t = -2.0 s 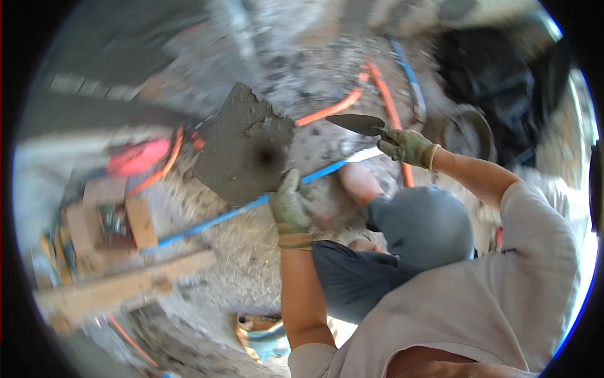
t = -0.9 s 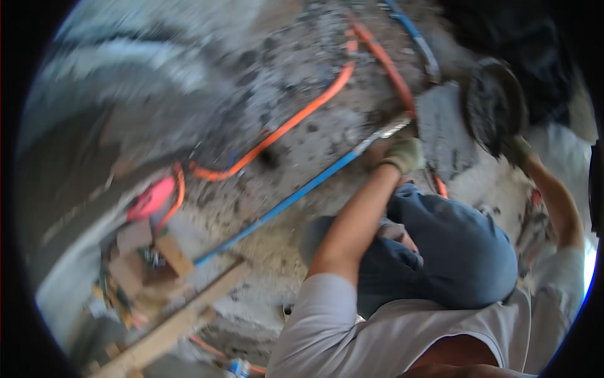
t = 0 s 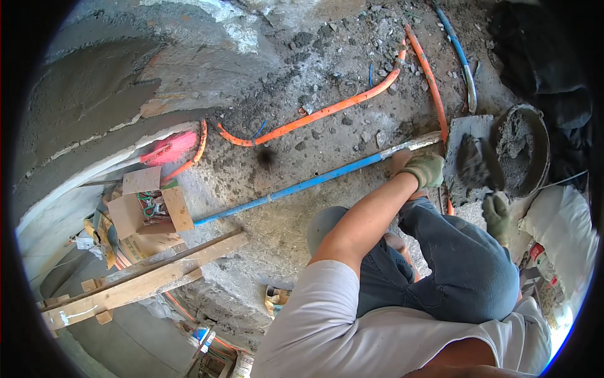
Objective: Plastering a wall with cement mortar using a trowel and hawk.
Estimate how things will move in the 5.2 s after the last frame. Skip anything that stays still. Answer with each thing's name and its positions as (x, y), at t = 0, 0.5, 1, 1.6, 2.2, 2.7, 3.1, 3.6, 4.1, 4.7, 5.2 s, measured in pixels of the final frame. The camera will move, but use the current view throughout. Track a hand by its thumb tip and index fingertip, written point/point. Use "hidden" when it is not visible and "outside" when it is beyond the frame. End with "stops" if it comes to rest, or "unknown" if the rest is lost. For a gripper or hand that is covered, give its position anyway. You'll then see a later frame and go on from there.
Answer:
square plastering hawk: (468, 159) (470, 163) (468, 162) (454, 153) (428, 111) (272, 130) (239, 156) (258, 133) (264, 115) (257, 105) (257, 109)
pointed steel trowel: (491, 168) (518, 147) (514, 150) (499, 150) (465, 110) (309, 91) (276, 126) (290, 113) (197, 64) (124, 59) (237, 122)
left hand: (435, 178)/(429, 173) (436, 180)/(429, 176) (428, 183)/(426, 178) (429, 179)/(424, 170) (416, 158)/(411, 161) (311, 163)/(312, 163) (278, 186)/(283, 182) (295, 171)/(296, 171) (300, 147)/(301, 149) (294, 136)/(297, 136) (299, 152)/(292, 151)
right hand: (492, 198)/(491, 200) (531, 148)/(534, 152) (508, 168)/(503, 176) (489, 186)/(486, 192) (471, 152)/(477, 153) (376, 136)/(377, 117) (336, 126)/(321, 104) (319, 111)/(297, 96) (249, 52)/(243, 48) (152, 47)/(175, 34) (286, 134)/(280, 111)

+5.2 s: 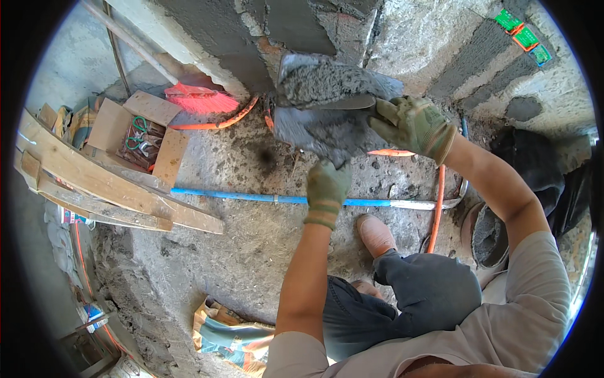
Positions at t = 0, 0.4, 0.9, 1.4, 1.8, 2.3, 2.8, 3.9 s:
square plastering hawk: (332, 112) (316, 113) (324, 139) (311, 136) (320, 131) (306, 119) (324, 116) (354, 115)
pointed steel trowel: (343, 102) (328, 95) (266, 57) (269, 13) (286, 25) (341, 149) (356, 144) (341, 38)
left hand: (344, 163)/(335, 161) (333, 164)/(328, 165) (339, 181)/(339, 184) (332, 175)/(330, 178) (339, 172)/(337, 175) (333, 158)/(332, 158) (345, 168)/(346, 171) (364, 159)/(363, 163)
right hand: (377, 130)/(380, 115) (375, 116)/(379, 102) (306, 79)/(317, 78) (310, 35)/(310, 29) (317, 32)/(331, 40) (375, 158)/(380, 145) (400, 150)/(404, 144) (375, 59)/(376, 66)

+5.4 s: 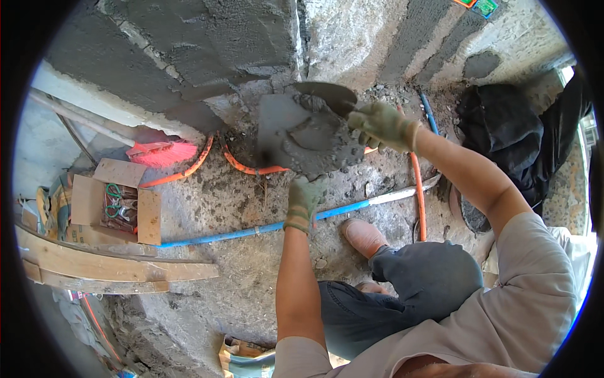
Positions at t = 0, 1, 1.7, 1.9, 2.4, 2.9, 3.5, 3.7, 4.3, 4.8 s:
square plastering hawk: (310, 132) (319, 132) (305, 141) (295, 136) (292, 135) (269, 133) (290, 139) (316, 153) (277, 149) (277, 147)
pointed steel trowel: (327, 94) (313, 112) (284, 74) (280, 60) (262, 48) (309, 140) (311, 123) (286, 111) (242, 59) (207, 67)
left hand: (324, 175)/(323, 175) (339, 173)/(337, 179) (326, 180)/(326, 183) (320, 175)/(320, 178) (319, 172)/(318, 175) (304, 171)/(305, 175) (311, 186)/(309, 189) (315, 196)/(305, 200) (306, 186)/(306, 188) (306, 182)/(306, 184)
right hand: (349, 125)/(353, 134) (348, 143)/(352, 141) (319, 85)/(328, 91) (314, 66)/(326, 69) (300, 63)/(313, 64) (343, 148)/(346, 136) (352, 132)/(357, 120) (327, 123)/(328, 103) (277, 80)/(277, 77) (242, 79)/(253, 76)

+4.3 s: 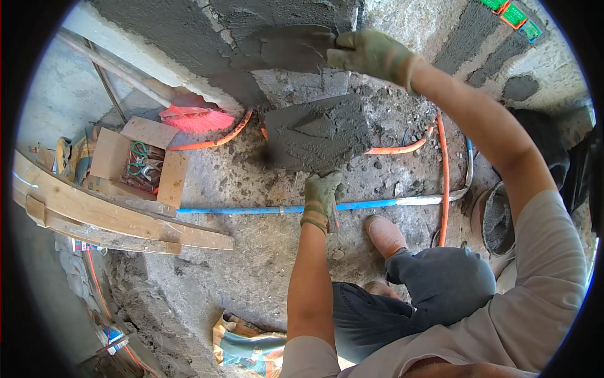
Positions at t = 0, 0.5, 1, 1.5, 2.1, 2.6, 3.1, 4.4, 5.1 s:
square plastering hawk: (316, 132) (317, 130) (317, 131) (300, 123) (336, 125) (318, 127) (307, 135) (334, 133) (315, 134)
pointed steel trowel: (297, 38) (263, 38) (239, 38) (335, 116) (359, 121) (318, 66) outside (189, 41) (258, 37)
left hand: (339, 174)/(338, 176) (340, 170)/(339, 172) (340, 168)/(339, 172) (331, 163)/(330, 164) (352, 171)/(350, 171) (344, 168)/(342, 170) (330, 176)/(331, 179) (359, 176)/(357, 176) (343, 174)/(341, 176)
right hand: (329, 64)/(329, 61) (297, 55)/(307, 55) (277, 58)/(289, 52) (365, 136)/(367, 128) (402, 161)/(402, 151) (358, 110)/(359, 103) (258, 20)/(261, 3) (240, 56)/(248, 35) (286, 50)/(311, 51)

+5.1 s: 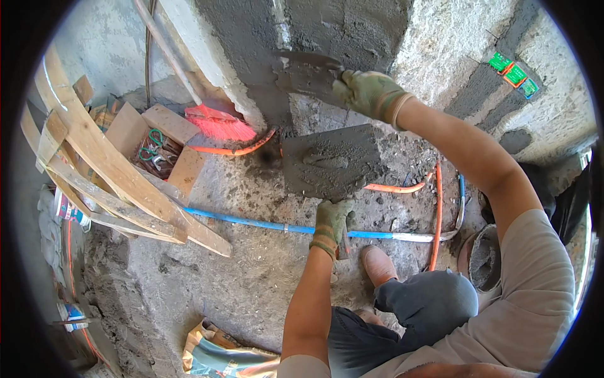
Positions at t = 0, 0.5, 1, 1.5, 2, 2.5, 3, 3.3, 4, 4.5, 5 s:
square plastering hawk: (332, 162) (330, 155) (324, 151) (314, 149) (323, 151) (362, 160) (358, 163) stops
pointed steel trowel: (311, 64) outside (296, 2) outside outside outside outside outside outside outside outside
left hand: (352, 201)/(349, 203) (351, 196)/(349, 198) (347, 193)/(346, 196) (338, 191)/(337, 194) (349, 191)/(348, 195) (379, 205)/(378, 205) (378, 208)/(376, 210) stops
right hand: (333, 82)/(350, 88) (330, 2)/(335, 0) (345, 39)/(353, 29) (361, 21)/(363, 12) outside outside outside outside outside outside (316, 7)/(322, 4)

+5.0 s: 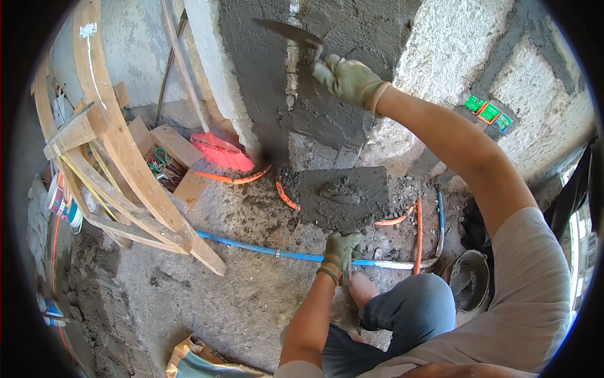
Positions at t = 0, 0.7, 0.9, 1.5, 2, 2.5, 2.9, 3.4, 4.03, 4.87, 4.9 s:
square plastering hawk: (343, 198) (344, 198) (344, 198) (337, 196) (317, 187) (329, 191) (314, 183) (321, 193) (310, 192) (317, 194) (317, 194)
pointed steel trowel: (291, 32) (301, 23) (285, 62) (292, 94) (312, 202) (329, 176) (336, 178) (303, 126) (307, 100) (364, 113) (365, 122)
left hand: (359, 235)/(357, 240) (360, 236)/(358, 239) (359, 236)/(358, 238) (352, 231)/(351, 233) (335, 223)/(334, 223) (332, 228)/(327, 230) (326, 226)/(323, 226) (325, 233)/(321, 237) (325, 230)/(322, 235) (329, 232)/(327, 234) (329, 232)/(327, 235)
right hand: (322, 62)/(326, 59) (316, 74)/(320, 68) (316, 93)/(325, 92) (323, 133)/(331, 132) (346, 218)/(349, 207) (362, 200)/(358, 187) (375, 197)/(375, 185) (327, 155)/(331, 149) (335, 130)/(337, 126) (385, 144)/(389, 134) (387, 151)/(391, 141)

